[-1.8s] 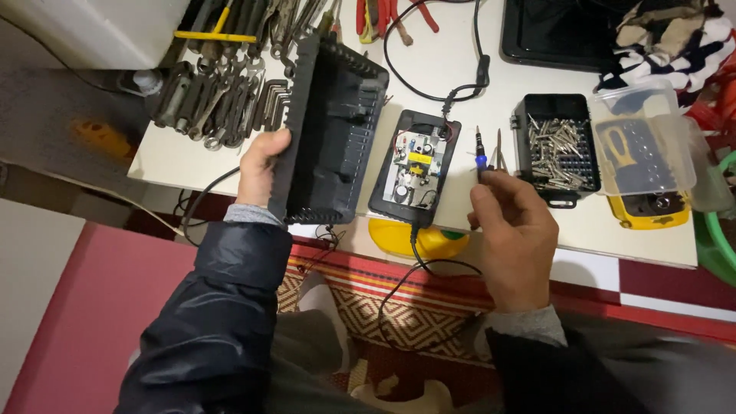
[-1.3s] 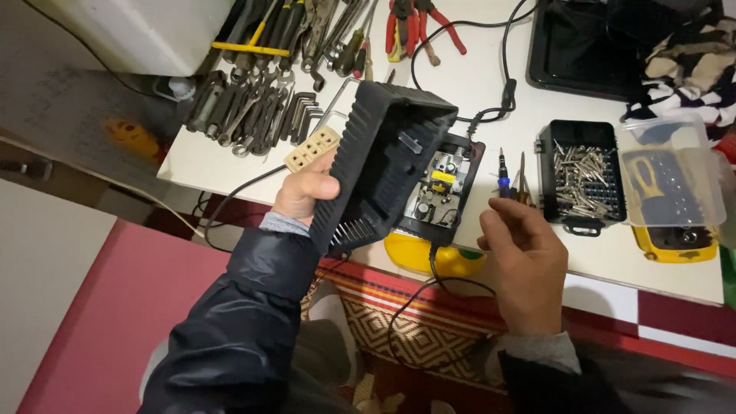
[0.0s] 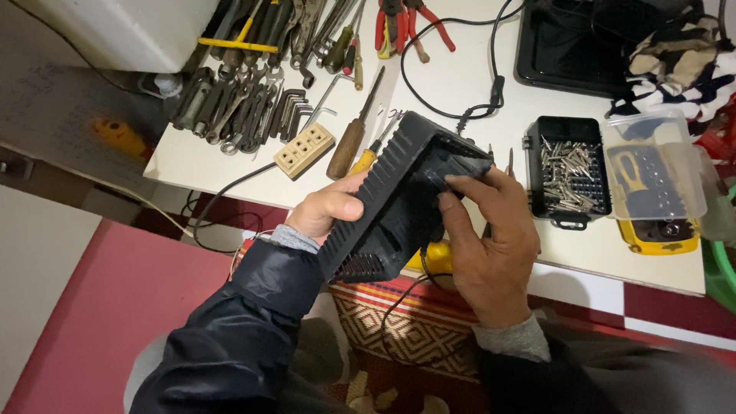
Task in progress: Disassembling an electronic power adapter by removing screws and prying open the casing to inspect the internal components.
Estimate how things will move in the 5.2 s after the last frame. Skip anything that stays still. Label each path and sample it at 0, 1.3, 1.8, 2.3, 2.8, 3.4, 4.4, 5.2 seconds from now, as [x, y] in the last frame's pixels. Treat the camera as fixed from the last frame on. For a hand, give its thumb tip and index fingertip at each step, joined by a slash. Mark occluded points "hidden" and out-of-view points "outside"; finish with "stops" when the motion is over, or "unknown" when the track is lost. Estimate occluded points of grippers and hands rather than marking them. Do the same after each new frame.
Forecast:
black ribbed adapter cover with white label: [400, 195] [369, 149] [364, 144] [341, 161] stops
black adapter base with circuit board: [427, 180] [427, 180] [427, 180] [405, 188] stops
black output cable with socket connector: [495, 86] [495, 86] [495, 86] [471, 79] [470, 82] [476, 94] [468, 112] [468, 110]
left hand: [355, 211]/[404, 178] [394, 164]/[348, 123] [382, 158]/[362, 124] [425, 256]/[355, 212] [421, 252]/[357, 207] [407, 256]/[350, 208] [406, 259]/[352, 209] [406, 252]/[349, 211]
right hand: [443, 205]/[449, 180] [489, 213]/[495, 193] [503, 203]/[508, 182] [452, 135]/[453, 131] [436, 144]/[433, 143] [436, 139]/[452, 146] [435, 150]/[447, 161] [438, 155]/[445, 158]

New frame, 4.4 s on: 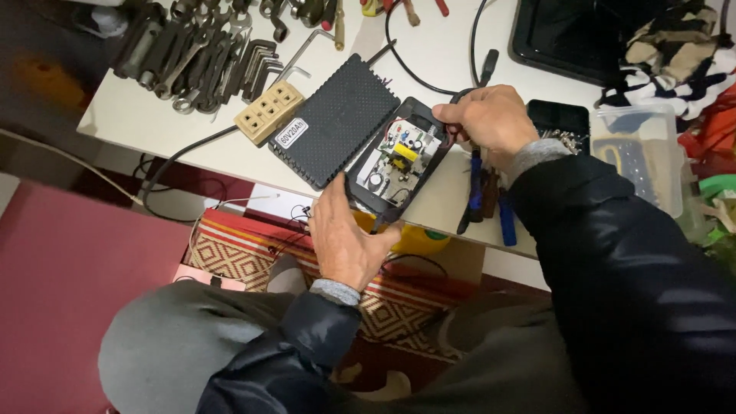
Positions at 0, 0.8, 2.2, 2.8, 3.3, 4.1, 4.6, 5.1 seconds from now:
right hand: [435, 112]/[447, 126] [438, 118]/[446, 122] [436, 126]/[452, 121] [441, 126]/[457, 120] [442, 129]/[459, 125] [444, 136]/[460, 129] [442, 132]/[457, 125] [446, 129]/[461, 123]

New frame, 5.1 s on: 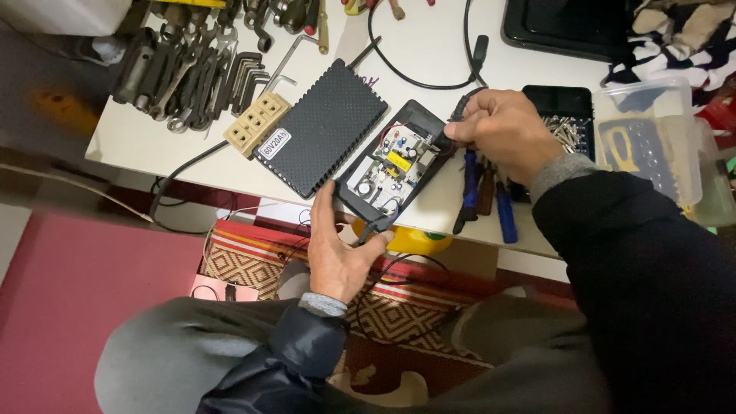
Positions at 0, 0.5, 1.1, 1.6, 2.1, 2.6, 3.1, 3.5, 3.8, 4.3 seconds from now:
black mains power cord: [386, 269] [386, 269] [386, 269] [386, 269] [386, 269] [386, 269] [379, 269] [373, 276] stops
left hand: [387, 237]/[329, 183] [390, 239]/[328, 186] [393, 238]/[329, 184] [390, 240]/[328, 187] [391, 240]/[329, 190] [388, 242]/[329, 192] [371, 243]/[364, 235] [348, 230]/[343, 220] [342, 229]/[344, 216] [352, 237]/[356, 224]
right hand: [446, 129]/[463, 121] [446, 126]/[462, 115] [439, 129]/[458, 119] [443, 128]/[461, 127] [422, 117]/[426, 114] [439, 123]/[440, 114] [456, 135]/[447, 118] [458, 130]/[451, 123] [460, 131]/[455, 124] [462, 131]/[458, 123]

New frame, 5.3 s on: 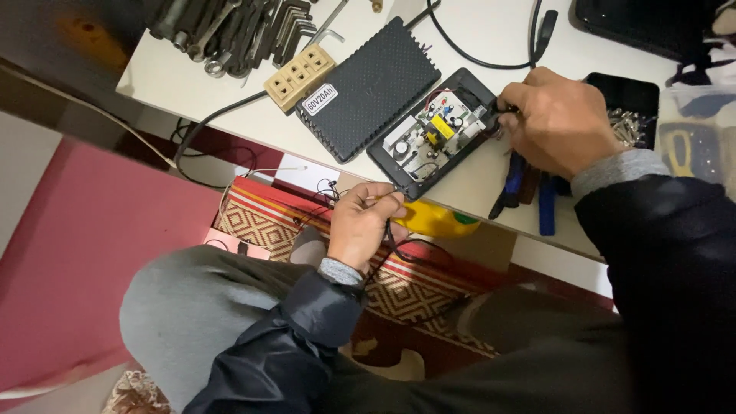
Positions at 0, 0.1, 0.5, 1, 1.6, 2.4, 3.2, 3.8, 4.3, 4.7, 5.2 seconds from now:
black adapter base with circuit board: [435, 133] [434, 132] [432, 133] [429, 138] [425, 144] [423, 145] [432, 139] [426, 143] [427, 146] stops
black output cable with socket connector: [532, 52] [532, 49] [529, 50] [532, 48] [528, 48] [528, 51] [537, 50] [543, 53] [541, 50] [543, 57] [535, 67]
black mains power cord: [393, 247] [393, 244] [391, 245] [391, 248] [387, 258] [385, 258] [389, 257] [388, 263] [387, 263] [387, 266] [388, 270]
left hand: [395, 200]/[393, 193] [396, 196]/[394, 193] [395, 189]/[387, 191] [397, 199]/[383, 193] [381, 193]/[387, 201] [380, 193]/[386, 199] [384, 187]/[390, 195] [372, 192]/[377, 195] [367, 188]/[376, 192] [373, 193]/[378, 193] [369, 212]/[375, 184]
right hand: [514, 111]/[509, 100] [513, 109]/[507, 100] [509, 115]/[509, 108] [501, 110]/[505, 105] [475, 109]/[483, 106] [471, 109]/[485, 116] [520, 115]/[511, 112] [503, 126]/[506, 121] [514, 120]/[512, 123] [514, 141]/[505, 135] [536, 134]/[523, 126]

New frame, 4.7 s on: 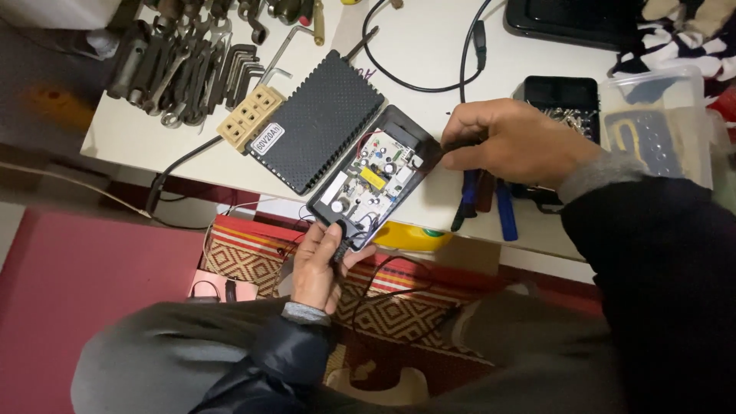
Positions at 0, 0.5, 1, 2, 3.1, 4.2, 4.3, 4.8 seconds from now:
black adapter base with circuit board: [375, 177] [367, 181] [364, 179] [362, 178] [368, 181] [363, 182] stops
black output cable with socket connector: [462, 80] [451, 93] [441, 95] [436, 97] [443, 94] [467, 81] [467, 81] [451, 87]
black mains power cord: [361, 294] [358, 300] [355, 302] [349, 308] stops
left hand: [333, 225]/[339, 223] [326, 247]/[331, 217] [321, 247]/[330, 220] [323, 246]/[329, 218] [324, 246]/[334, 218] [329, 246]/[335, 221] [329, 246]/[334, 221] [324, 242]/[328, 224]
right hand: [450, 163]/[442, 158] [464, 157]/[450, 151] [464, 142]/[455, 133] [455, 128]/[446, 124] [453, 126]/[449, 125] [435, 137]/[445, 139] [435, 133]/[446, 138] [435, 130]/[441, 146]

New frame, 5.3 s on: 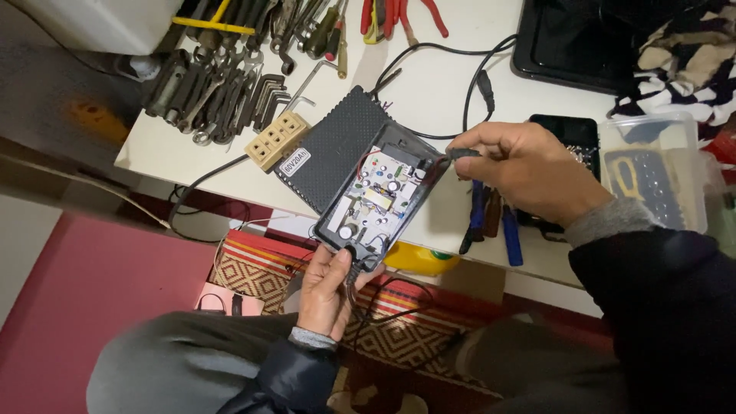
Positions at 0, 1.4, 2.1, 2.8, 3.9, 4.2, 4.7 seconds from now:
black output cable with socket connector: [466, 113] [454, 97] [469, 115] stops
black mains power cord: [366, 317] [354, 279] [383, 303] [390, 284] [415, 356] [422, 362] [404, 335]
left hand: [344, 252]/[348, 238] [337, 259]/[349, 251] [397, 345]/[400, 307] [363, 328]/[356, 299] [400, 361]/[412, 360] [402, 367]/[400, 379] [374, 364]/[383, 346]
right hand: [465, 165]/[450, 156] [492, 117]/[480, 89] [478, 72]/[479, 52] [584, 199]/[590, 168] outside/[449, 390] [501, 403]/[475, 389] [468, 382]/[437, 345]

